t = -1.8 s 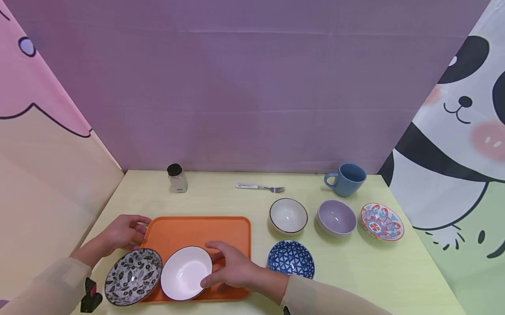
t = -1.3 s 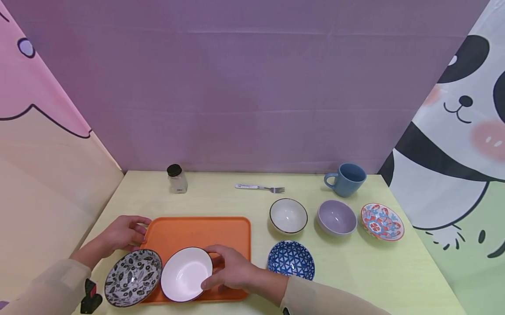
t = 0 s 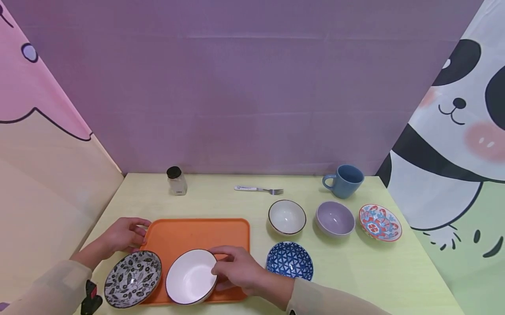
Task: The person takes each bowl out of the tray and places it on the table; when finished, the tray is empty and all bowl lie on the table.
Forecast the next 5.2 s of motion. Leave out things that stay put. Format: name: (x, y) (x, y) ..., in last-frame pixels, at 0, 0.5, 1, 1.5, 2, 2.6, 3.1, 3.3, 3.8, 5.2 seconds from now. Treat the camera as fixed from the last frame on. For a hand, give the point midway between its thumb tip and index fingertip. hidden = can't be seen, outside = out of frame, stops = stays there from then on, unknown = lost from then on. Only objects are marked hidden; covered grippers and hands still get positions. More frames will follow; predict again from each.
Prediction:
large white bowl with dark rim: (191, 277) (202, 262) (229, 250) (273, 242) (319, 246) (340, 262) (341, 267) stops
right hand: (202, 259) (215, 245) (240, 234) (283, 229) (326, 234) (348, 252) (348, 257) (350, 257) (352, 257) (287, 225)

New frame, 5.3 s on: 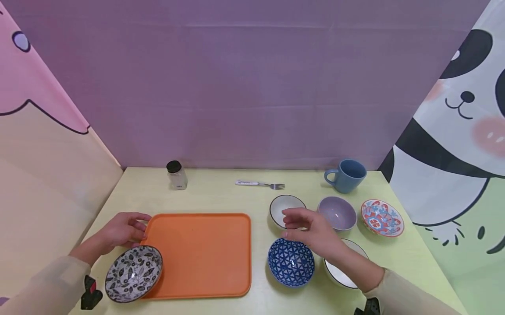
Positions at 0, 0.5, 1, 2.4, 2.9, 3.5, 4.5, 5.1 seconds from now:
black and white leaf-patterned bowl: (134, 274) (134, 274) (134, 274) (134, 274) (134, 280) (137, 281) (156, 278) (174, 266)
right hand: (274, 222) (225, 234) (183, 249) (147, 265) (146, 268) (149, 268) (169, 261) (187, 247)

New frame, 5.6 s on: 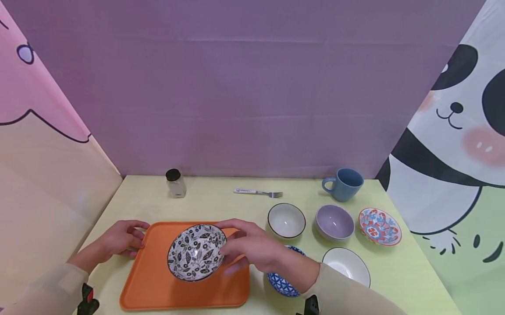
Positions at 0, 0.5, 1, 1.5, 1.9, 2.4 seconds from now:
black and white leaf-patterned bowl: (196, 253) (232, 239) (277, 229) (316, 228) (350, 232) (388, 242)
right hand: (211, 237) (245, 224) (285, 219) (324, 220) (357, 226) (394, 239)

